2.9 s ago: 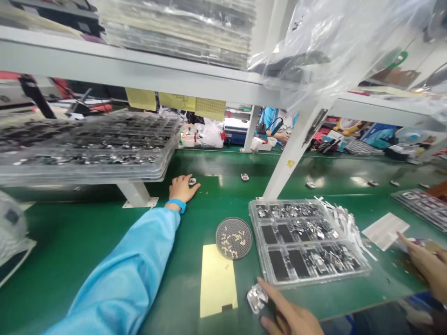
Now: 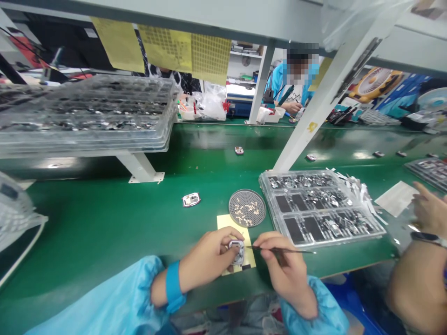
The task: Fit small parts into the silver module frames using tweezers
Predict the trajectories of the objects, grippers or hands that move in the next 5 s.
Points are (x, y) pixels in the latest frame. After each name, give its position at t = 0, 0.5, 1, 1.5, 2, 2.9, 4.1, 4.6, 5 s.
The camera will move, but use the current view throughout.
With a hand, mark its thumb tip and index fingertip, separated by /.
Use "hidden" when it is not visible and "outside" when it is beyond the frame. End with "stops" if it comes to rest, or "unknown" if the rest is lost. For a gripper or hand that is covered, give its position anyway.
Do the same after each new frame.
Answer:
black tweezers: (278, 249) (275, 253) (276, 256) (278, 255) (278, 254) (262, 239) (315, 207) (316, 168) (289, 223)
silver module frame: (237, 251) (237, 251) (237, 252) (238, 248) (236, 247) (234, 248) (233, 243) stops
left hand: (241, 248)/(243, 243) (239, 249)/(242, 243) (240, 252)/(244, 243) (245, 242)/(248, 234) (245, 240)/(249, 234) (245, 247)/(243, 237) (248, 247)/(240, 232) (244, 233)/(239, 234) (246, 237)/(245, 235)
right hand: (266, 252)/(264, 251) (261, 252)/(257, 252) (260, 257)/(258, 252) (262, 257)/(259, 252) (264, 256)/(261, 258) (250, 242)/(247, 237) (304, 202)/(301, 208) (307, 176)/(310, 178) (274, 224)/(275, 226)

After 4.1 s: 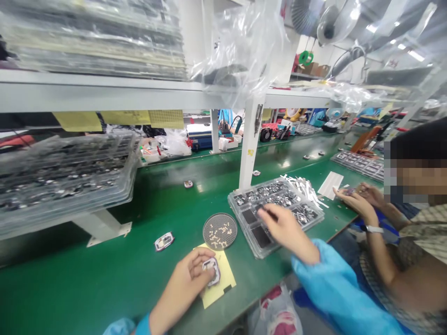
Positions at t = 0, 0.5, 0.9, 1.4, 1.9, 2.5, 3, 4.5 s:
black tweezers: (269, 212) (266, 181) (249, 232) (242, 263) (237, 256) (238, 255) (232, 250) (221, 257)
silver module frame: (211, 271) (210, 274) (203, 273) (203, 269) (206, 260) (208, 259) (207, 259) (197, 264)
small dark screen part: hidden hidden (237, 247) (219, 272) (217, 262) (216, 260) (213, 260) hidden
left hand: (221, 268)/(216, 258) (215, 256)/(216, 260) (217, 258)/(221, 259) (213, 257)/(220, 254) (216, 268)/(218, 246) (217, 269)/(219, 247) (216, 265)/(220, 250) (209, 263)/(217, 248)
right hand: (260, 211)/(261, 216) (261, 188)/(265, 190) (237, 237)/(241, 239) (225, 271)/(227, 276) (221, 258)/(227, 278) (221, 258)/(228, 267) (216, 261)/(218, 255) (216, 262)/(213, 260)

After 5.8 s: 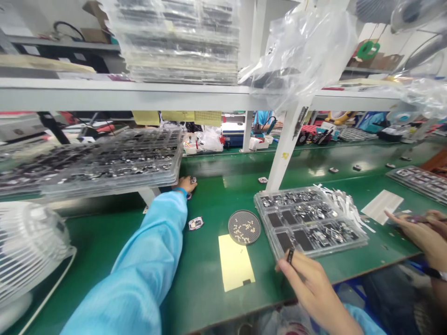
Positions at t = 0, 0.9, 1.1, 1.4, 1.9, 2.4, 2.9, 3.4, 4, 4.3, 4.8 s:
black tweezers: (289, 258) (263, 265) (264, 264) (268, 260) (268, 259) (271, 263) (269, 268) (278, 266) (283, 265) (284, 194) (282, 192)
silver module frame: (193, 181) (232, 258) (233, 258) (232, 255) (232, 254) (233, 254) (234, 255) (234, 259) (233, 256) (230, 256) (232, 249)
left hand: (202, 179)/(198, 180) (242, 259)/(236, 254) (240, 261)/(239, 254) (240, 259)/(240, 255) (240, 259)/(240, 256) (241, 256)/(241, 255) (241, 253)/(243, 253) (241, 253)/(244, 253) (240, 251)/(242, 250) (237, 247)/(238, 248) (239, 250)/(237, 235)
right hand: (281, 266)/(281, 280) (256, 269)/(254, 271) (258, 270)/(255, 272) (259, 263)/(256, 259) (259, 263)/(255, 260) (261, 269)/(258, 262) (257, 272)/(255, 266) (266, 270)/(265, 267) (285, 255)/(279, 263) (281, 199)/(284, 198) (281, 202)/(283, 197)

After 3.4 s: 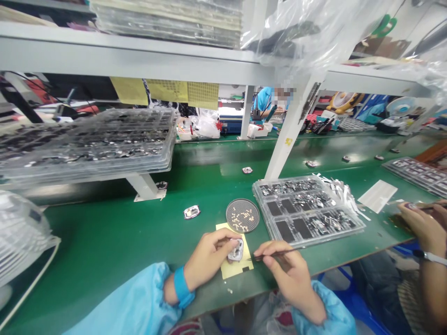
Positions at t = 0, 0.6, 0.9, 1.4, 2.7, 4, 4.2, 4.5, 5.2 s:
black tweezers: (278, 253) (284, 253) (284, 181) (281, 180) (260, 244) (259, 238) (261, 237) (257, 236) (256, 237)
silver module frame: (235, 250) (234, 247) (231, 245) (232, 237) (235, 241) stops
left hand: (240, 241)/(242, 240) (239, 239)/(240, 238) (235, 235)/(236, 235) (237, 238)/(235, 223) (241, 248)/(240, 233) (240, 248)/(243, 231) stops
right hand: (265, 258)/(265, 255) (286, 243)/(280, 251) (281, 187)/(283, 186) (280, 190)/(282, 185) (247, 251)/(250, 251) (245, 240)/(249, 255) (243, 242)/(248, 234) stops

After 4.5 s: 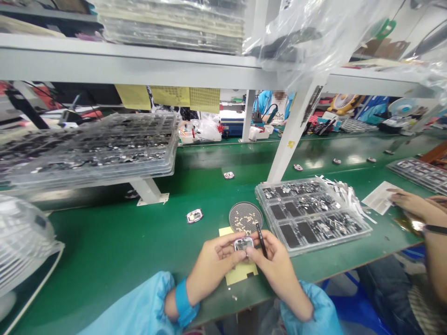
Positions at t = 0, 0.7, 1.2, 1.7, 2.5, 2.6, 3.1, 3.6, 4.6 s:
black tweezers: (261, 241) (261, 241) (260, 241) (259, 240) (254, 247) (253, 246) (246, 232) (260, 212) (264, 253)
silver module frame: (244, 245) (243, 245) (242, 245) (244, 246) (236, 245) (236, 245) (231, 232) (212, 217) (172, 186)
silver module frame: (228, 175) (228, 175) (228, 175) (228, 175) (228, 175) (228, 175) (228, 175) (212, 176) (235, 265)
left hand: (248, 253)/(247, 236) (248, 253)/(247, 235) (248, 253)/(246, 236) (245, 253)/(248, 245) (239, 248)/(244, 243) (238, 248)/(244, 242) (227, 229)/(233, 221) (215, 180)/(210, 177) (237, 265)/(246, 262)
right hand: (246, 247)/(248, 239) (246, 248)/(249, 238) (246, 248)/(249, 238) (242, 246)/(248, 248) (246, 249)/(244, 246) (246, 248)/(243, 245) (241, 232)/(242, 234) (256, 213)/(255, 216) (255, 258)/(254, 260)

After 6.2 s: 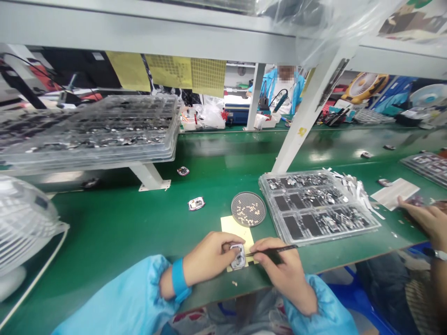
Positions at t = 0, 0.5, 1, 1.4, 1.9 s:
black tweezers: (272, 250) (273, 245) (298, 177) (295, 178) (265, 242)
silver module frame: (237, 257) (238, 258) (232, 245) stops
left hand: (238, 250)/(245, 244) (240, 247)/(248, 244) (239, 244)/(240, 235) (242, 240)/(240, 229) (232, 222)/(241, 228)
right hand: (256, 255)/(256, 250) (258, 252)/(258, 253) (293, 178)/(296, 178) (291, 179)/(295, 181) (246, 247)/(249, 258)

